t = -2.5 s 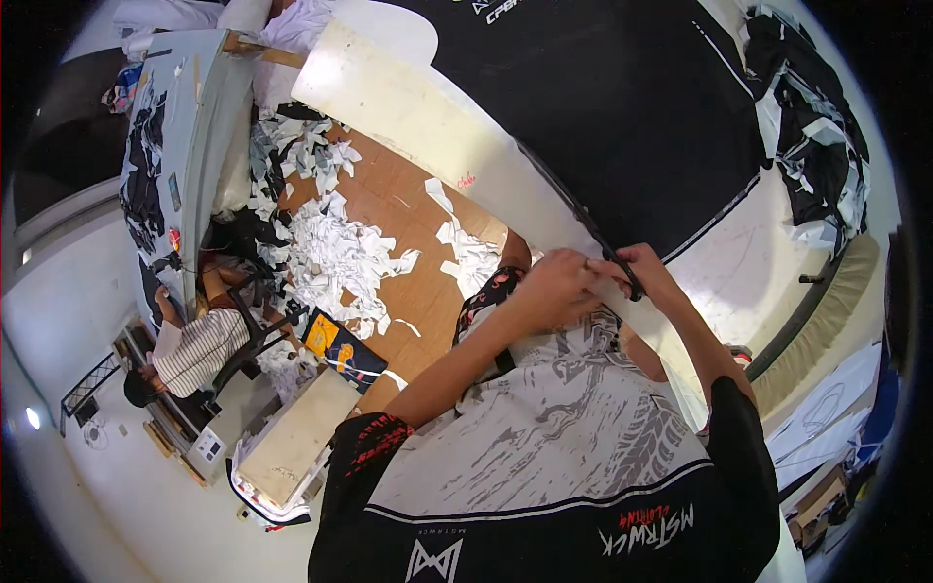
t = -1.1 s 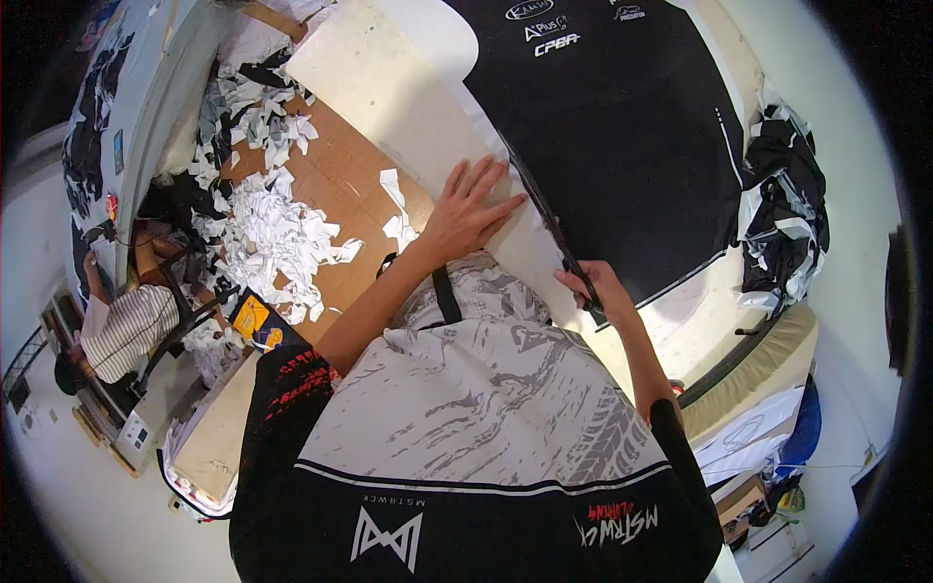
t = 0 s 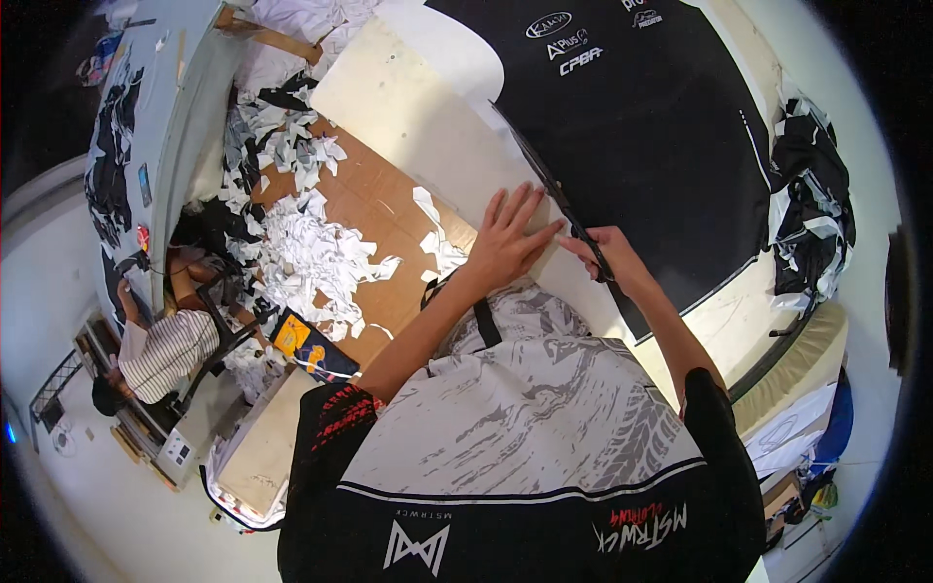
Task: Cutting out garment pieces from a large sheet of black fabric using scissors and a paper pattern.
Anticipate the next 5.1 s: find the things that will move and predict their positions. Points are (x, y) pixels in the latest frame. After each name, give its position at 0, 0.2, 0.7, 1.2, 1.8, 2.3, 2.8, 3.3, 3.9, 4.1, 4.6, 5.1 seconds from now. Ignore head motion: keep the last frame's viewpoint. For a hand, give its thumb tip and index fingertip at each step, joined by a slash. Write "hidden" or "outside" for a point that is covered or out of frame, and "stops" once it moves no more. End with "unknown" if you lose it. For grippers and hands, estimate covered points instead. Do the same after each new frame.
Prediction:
large black scissors: (561, 203) (558, 199) (556, 212) (669, 247) (713, 304) (589, 335) (566, 284) (560, 272) (570, 280) (575, 282) (564, 256) (575, 240)
left hand: (543, 242)/(561, 223) (543, 242)/(561, 221) (539, 238)/(547, 220) (526, 223)/(529, 194) (473, 200)/(459, 171) (475, 170)/(432, 123) (511, 191)/(469, 132) (517, 203)/(483, 143) (515, 201)/(478, 143) (504, 199)/(466, 140) (519, 208)/(462, 143) (506, 209)/(453, 142)
right hand: (561, 239)/(584, 258) (558, 238)/(582, 257) (561, 269)/(581, 277) (637, 286)/(652, 293) (679, 330)/(690, 336) (568, 384)/(580, 392) (554, 326)/(547, 341) (538, 309)/(528, 318) (550, 322)/(552, 339) (557, 328)/(565, 346) (560, 306)/(568, 321) (584, 288)/(599, 302)

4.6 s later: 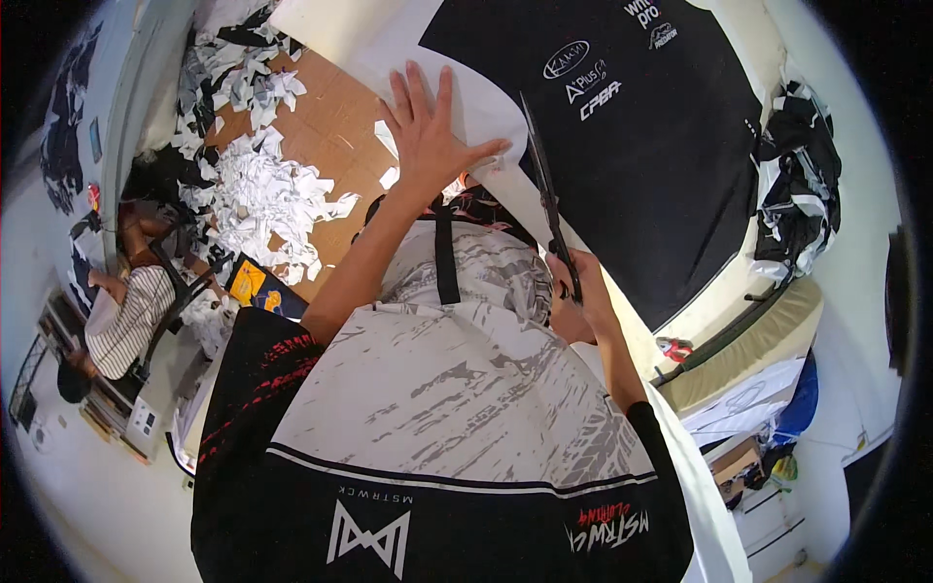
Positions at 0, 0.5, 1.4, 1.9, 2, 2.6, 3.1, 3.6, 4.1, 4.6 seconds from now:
large black scissors: (550, 203) (563, 187) (548, 135) (527, 111) (524, 109) (461, 75) (528, 196) (476, 192) (486, 184) (504, 173)
left hand: (505, 146)/(449, 69) (490, 146)/(437, 67) (483, 149)/(421, 71) (481, 153)/(413, 75) (482, 153)/(414, 75) (480, 158)/(412, 79) (420, 39)/(435, 14) (486, 89)/(519, 53) (505, 114)/(534, 71) (509, 125)/(542, 76)
right hand: (542, 256)/(549, 273) (569, 240)/(584, 256) (565, 182)/(591, 193) (552, 158)/(585, 166) (549, 151)/(581, 162) (488, 130)/(529, 141) (514, 260)/(527, 279) (450, 241)/(438, 265) (447, 222)/(437, 240) (465, 217)/(450, 241)

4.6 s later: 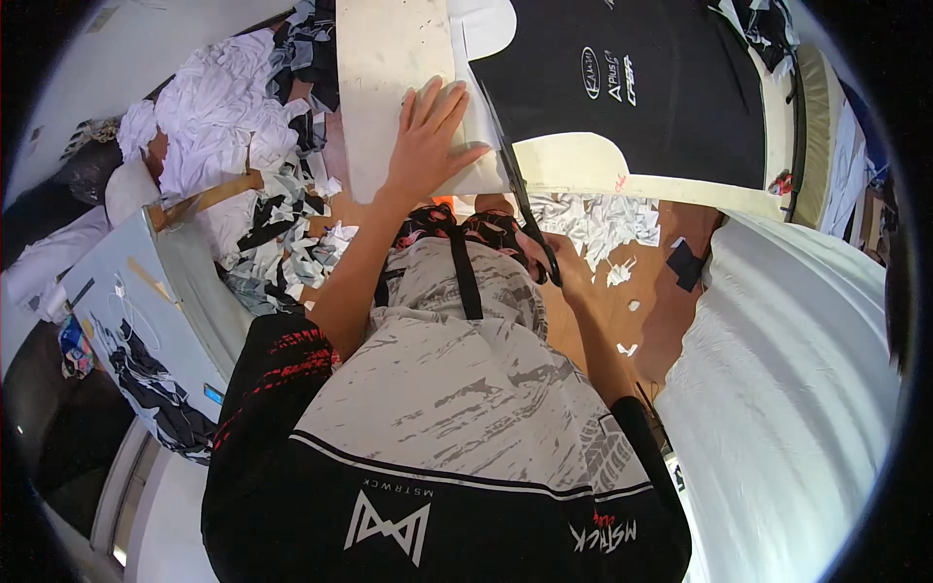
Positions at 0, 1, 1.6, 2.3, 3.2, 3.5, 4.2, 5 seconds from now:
large black scissors: (516, 182) (511, 158) (544, 149) (652, 123) (726, 144) (676, 273) (648, 233) (655, 233)
black printed jersey fabric panel: (663, 80) (663, 80) (663, 80) (610, 98) (664, 15) (668, 30) (636, 85) (636, 85)
left hand: (486, 149)/(466, 98) (494, 169)/(477, 112) (443, 122)/(401, 88) (365, 214)/(341, 205) (561, 40)/outside (568, 65)/(542, 12) unknown
right hand: (517, 236)/(525, 260) (505, 208)/(528, 238) (521, 198)/(537, 231) (624, 164)/(635, 178) (712, 176)/(715, 183) (663, 317)/(665, 322) (641, 277)/(634, 285) (655, 276)/(660, 289)

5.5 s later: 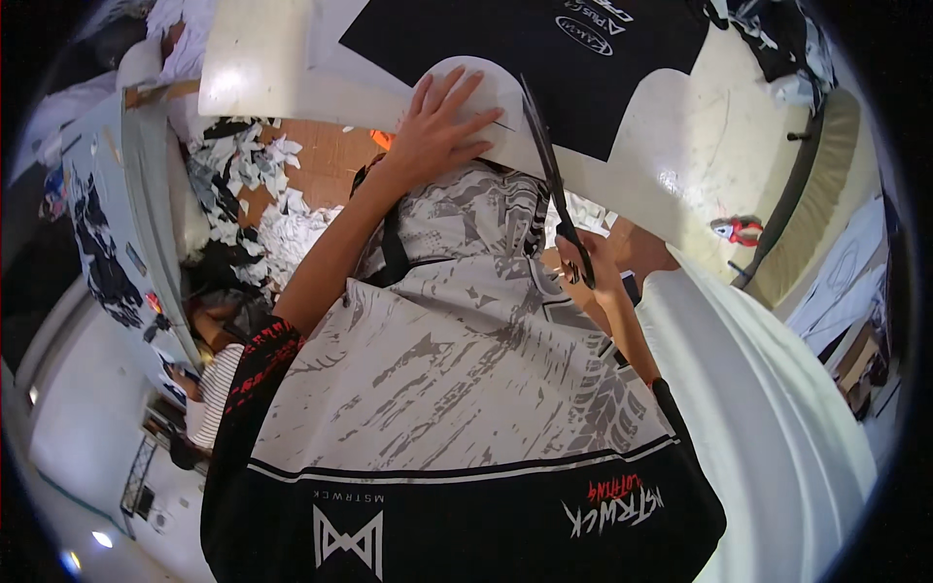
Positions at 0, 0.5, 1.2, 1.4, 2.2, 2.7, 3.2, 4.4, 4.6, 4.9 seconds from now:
large black scissors: (554, 181) (556, 162) (567, 171) (566, 168) (574, 143) (571, 114) (561, 80) (481, 4) (469, 11) (460, 22)
left hand: (485, 142)/(499, 111) (482, 155)/(495, 124) (467, 161)/(477, 133) (464, 162)/(475, 134) (459, 169)/(465, 145) (454, 169)/(459, 144) (445, 172)/(445, 150) (437, 167)/(434, 153) stops
right hand: (550, 239)/(568, 258) (557, 221)/(578, 236) (578, 232)/(595, 246) (578, 227)/(595, 241) (602, 194)/(622, 202) (604, 160)/(628, 164) (607, 116)/(633, 111) outside outside (522, 11)/outside

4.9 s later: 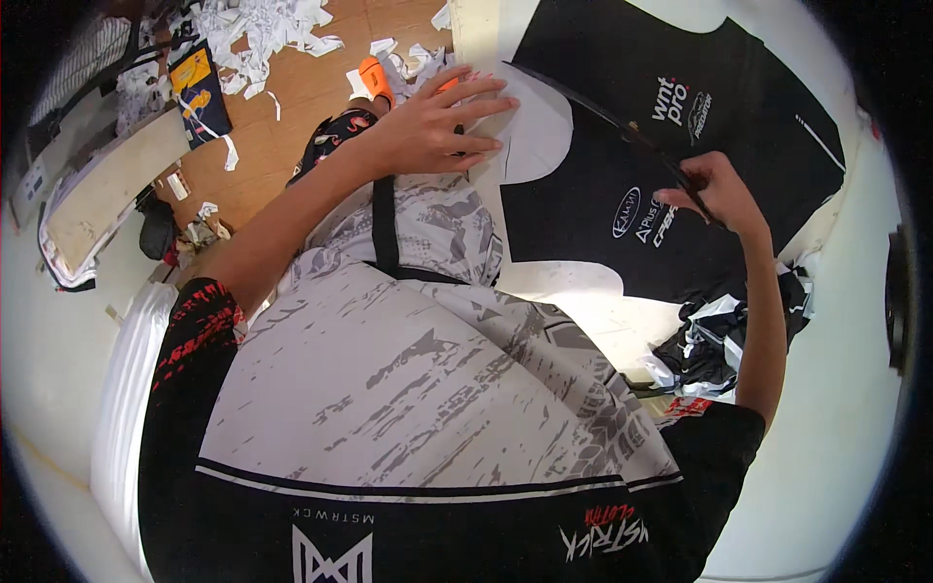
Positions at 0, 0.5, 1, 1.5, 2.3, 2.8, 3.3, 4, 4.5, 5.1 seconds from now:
large black scissors: (634, 133) (550, 215) (518, 177) (517, 188) (522, 185) (534, 166) (539, 153) (545, 149) (572, 121) (631, 165)
left hand: (479, 156)/(494, 149) (483, 121)/(494, 110) (501, 75)/(540, 62) (510, 95)/(545, 87) (510, 108)/(544, 102) (508, 113)/(542, 107) (510, 120)/(543, 116) (510, 122)/(544, 119) (517, 130)/(549, 125) (512, 6)/outside
right hand: (657, 198)/(697, 202) (530, 267)/(540, 286) (489, 223)/(488, 240) (485, 223)/(479, 239) (485, 226)/(486, 241) (496, 205)/(492, 221) (499, 195)/(493, 206) (509, 188)/(500, 202) (536, 156)/(525, 174) (575, 172)/(564, 190)

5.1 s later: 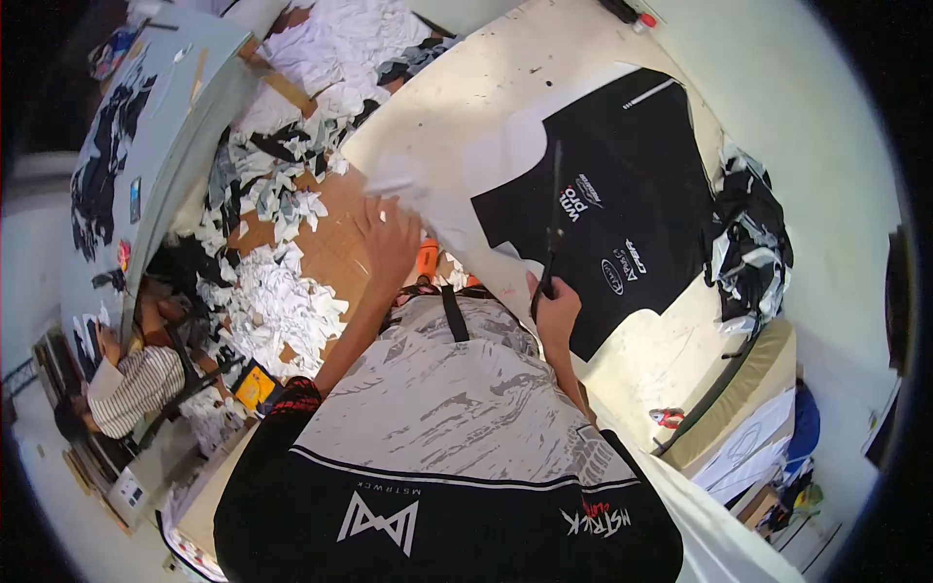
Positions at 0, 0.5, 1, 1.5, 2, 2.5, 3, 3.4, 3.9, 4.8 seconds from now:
large black scissors: (554, 238) (621, 299) (658, 313) (703, 269) (659, 319) (616, 372) (652, 291) (681, 257) (658, 335) (549, 401)
black printed jersey fabric panel: (627, 204) (615, 210) (536, 242) (563, 219) (551, 176) (550, 175) (555, 181) (550, 175) (555, 172) (561, 254)
left hand: (418, 220)/(406, 200) (525, 323)/(507, 297) (468, 231)/(467, 180) (587, 107)/(584, 76) (560, 92)/(558, 58) (574, 85)/(574, 51) (551, 92)/(546, 55) (518, 82)/(505, 50) (532, 115)/(522, 77) (513, 323)/(496, 272)
right hand: (531, 275)/(540, 293) (579, 325)/(591, 330) (624, 328)/(628, 340) (667, 288)/(672, 300) (627, 332)/(628, 347) (570, 390)/(574, 395) (622, 307)/(627, 321) (646, 272)/(651, 291) (636, 341)/(635, 351) (543, 438)/(561, 448)

